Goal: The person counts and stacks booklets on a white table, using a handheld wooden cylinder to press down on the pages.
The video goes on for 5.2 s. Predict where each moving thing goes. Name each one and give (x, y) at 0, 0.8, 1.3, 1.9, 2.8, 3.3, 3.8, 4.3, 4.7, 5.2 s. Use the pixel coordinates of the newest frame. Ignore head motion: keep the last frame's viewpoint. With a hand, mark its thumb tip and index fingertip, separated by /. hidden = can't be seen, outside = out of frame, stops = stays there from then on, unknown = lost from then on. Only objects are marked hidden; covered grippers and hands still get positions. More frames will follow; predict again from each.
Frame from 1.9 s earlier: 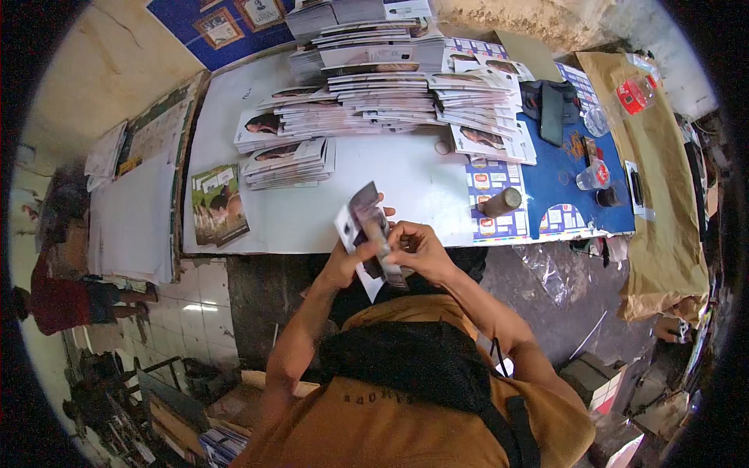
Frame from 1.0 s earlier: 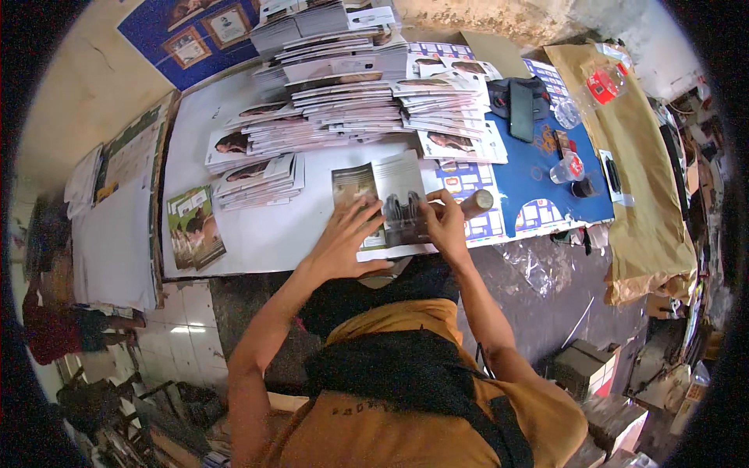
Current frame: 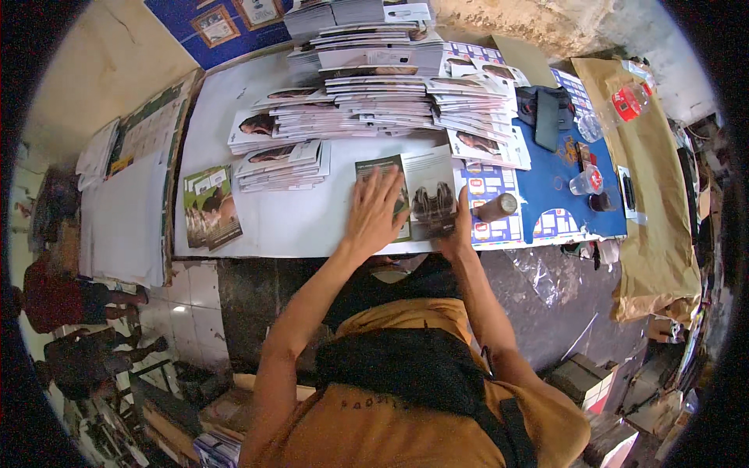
wooden cylinder: (497, 207) (497, 207) (497, 207) (497, 207) (497, 207) (497, 207) (424, 216) (406, 176) (455, 204) (488, 193)
bunch of folded booklets: (406, 197) (383, 192) (380, 199) (382, 201) (382, 201) (386, 201) (385, 200) (387, 202) (379, 201) (294, 177)
left hand: (408, 207)/(399, 172) (371, 205)/(356, 178) (362, 211)/(356, 186) (364, 212)/(358, 187) (363, 212)/(360, 189) (365, 212)/(366, 192) (364, 217)/(365, 191) (367, 212)/(367, 191) (380, 219)/(402, 189) (274, 202)/(281, 188)
right hand: (466, 182)/(430, 179) (393, 207)/(403, 175) (378, 221)/(379, 189) (380, 222)/(379, 191) unknown

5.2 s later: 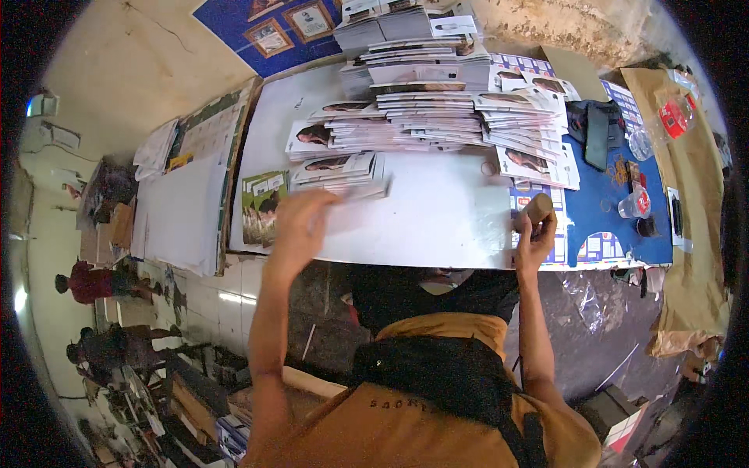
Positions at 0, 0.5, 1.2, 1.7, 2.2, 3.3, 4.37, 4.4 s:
bunch of folded booklets: (345, 187) (331, 166) stops
bunch of folded booklets: (264, 208) (264, 208) (318, 245) (430, 237) (400, 247) (436, 234) (433, 211) (432, 212)
left hand: (325, 210)/(332, 197) (298, 194)/(284, 173) (264, 237)/(275, 236) (416, 282)/(425, 276) (394, 241)/(403, 209) (404, 265)/(418, 226) (455, 248)/(452, 215) (457, 250)/(453, 214)
right hand: (524, 215)/(544, 200) (515, 220)/(545, 201) (450, 277)/(466, 235) (445, 244)/(437, 225) (403, 288)/(406, 266) (472, 206)/(460, 197) (452, 224)/(461, 200) (449, 225)/(457, 196)

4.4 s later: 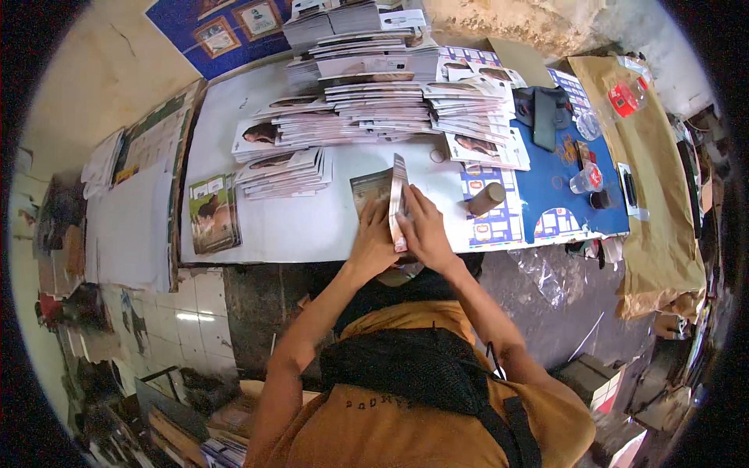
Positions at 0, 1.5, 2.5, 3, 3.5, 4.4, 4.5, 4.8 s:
wooden cylinder: (486, 199) (486, 199) (486, 199) (468, 195) (395, 180) (510, 194) stops
bunch of folded booklets: (384, 202) (379, 211) (378, 211) (383, 212) (383, 215) (286, 157) (277, 171) (275, 166)
left hand: (413, 238)/(406, 203) (364, 229)/(358, 203) (365, 234)/(361, 207) (364, 233)/(361, 206) (366, 231)/(362, 207) (266, 178)/(270, 166) (264, 188)/(268, 171) (236, 228)/(220, 217)
right hand: (403, 214)/(409, 184) (375, 219)/(375, 190) (375, 221)/(376, 191) (459, 206)/(472, 180) (407, 187)/(392, 165) (497, 191)/(520, 179) (492, 190)/(517, 178) (491, 191)/(524, 179)

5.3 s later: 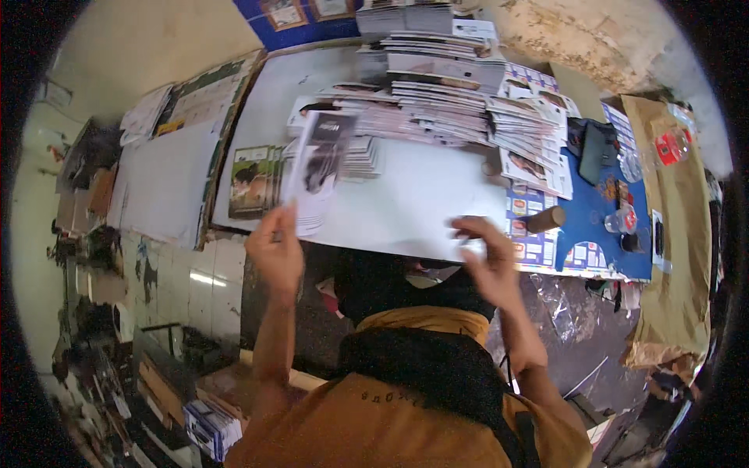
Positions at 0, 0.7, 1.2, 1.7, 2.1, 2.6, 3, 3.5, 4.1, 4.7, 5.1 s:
wooden cylinder: (545, 220) (545, 220) (545, 220) (545, 220) (545, 220) (545, 220) (545, 220) (545, 220) (545, 220) (435, 212) (415, 188)
bunch of folded booklets: (320, 172) (407, 240) (402, 195) (444, 213) (419, 206) (414, 206) (412, 206) (414, 205) (417, 207) (414, 209) (404, 208)
left hand: (288, 207)/(288, 204) (388, 230)/(405, 187) (394, 225)/(395, 160) (437, 258)/(445, 209) (427, 221)/(410, 184) (396, 218)/(393, 193) (398, 220)/(392, 195) (396, 222)/(396, 194) (396, 223)/(395, 198) (394, 225)/(394, 201) (389, 222)/(385, 197)
right hand: (452, 254)/(455, 217) (399, 285)/(423, 256) (451, 208)/(441, 203) (484, 201)/(488, 180) (435, 209)/(446, 179) (419, 204)/(433, 177) (416, 204)/(428, 179) (415, 205)/(427, 179) (515, 219)/(564, 214) (440, 227)/(424, 202) (423, 196)/(418, 190)

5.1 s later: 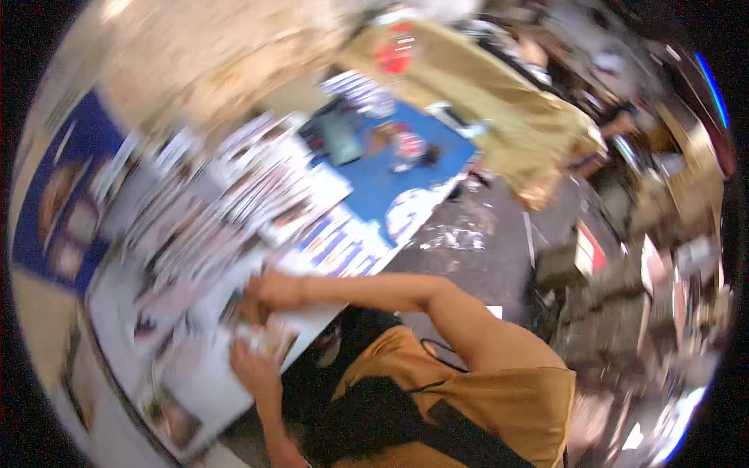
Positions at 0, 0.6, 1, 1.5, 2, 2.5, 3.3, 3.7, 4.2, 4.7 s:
wooden cylinder: (254, 307) (298, 258) (324, 240) (334, 241) (328, 245) (322, 255) stops
bunch of folded booklets: (260, 330) (271, 364) (106, 361) (171, 336) (179, 338) stops
bunch of folded booklets: hidden hidden (166, 405) (166, 405) (187, 420) (230, 394) (285, 357) (276, 360) (275, 368) (276, 369)
left hand: (264, 348)/(244, 334) (263, 362)/(243, 340) (125, 421)/(115, 411) (177, 379)/(157, 370) (209, 440)/(200, 440) (240, 435)/(235, 427) (271, 344)/(263, 338) (252, 352)/(270, 329) (253, 359)/(253, 337) (260, 358)/(245, 341)
right hand: (263, 308)/(257, 306) (298, 268)/(300, 238) (317, 252)/(320, 232) (323, 253)/(333, 228) (316, 259)/(339, 218) (278, 348)/(263, 348) (291, 341)/(284, 338) (288, 377)/(275, 369) (296, 383)/(288, 362) (295, 382)/(289, 360)

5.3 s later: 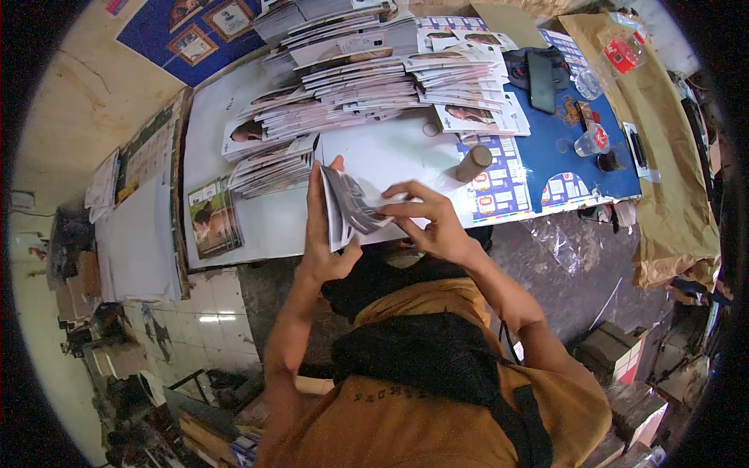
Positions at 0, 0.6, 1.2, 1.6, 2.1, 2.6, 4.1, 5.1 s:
wooden cylinder: (473, 164) (473, 164) (473, 164) (473, 164) (473, 164) (473, 164) (473, 164) (416, 234)
bunch of folded booklets: (349, 206) (396, 190) (374, 185) (365, 191) (363, 192) (361, 193) (370, 196) (368, 197)
left hand: (357, 227)/(317, 162) (408, 237)/(398, 186) (372, 205)/(353, 180) (354, 207)/(340, 186) (354, 210)/(343, 187) (355, 211)/(341, 187) (358, 214)/(348, 189) (365, 205)/(357, 177)
right hand: (394, 216)/(381, 205) (434, 186)/(439, 172) (387, 199)/(388, 163) (370, 210)/(365, 179) (368, 210)/(361, 183) (365, 210)/(359, 184) (467, 170)/(517, 150) (428, 231)/(401, 212)

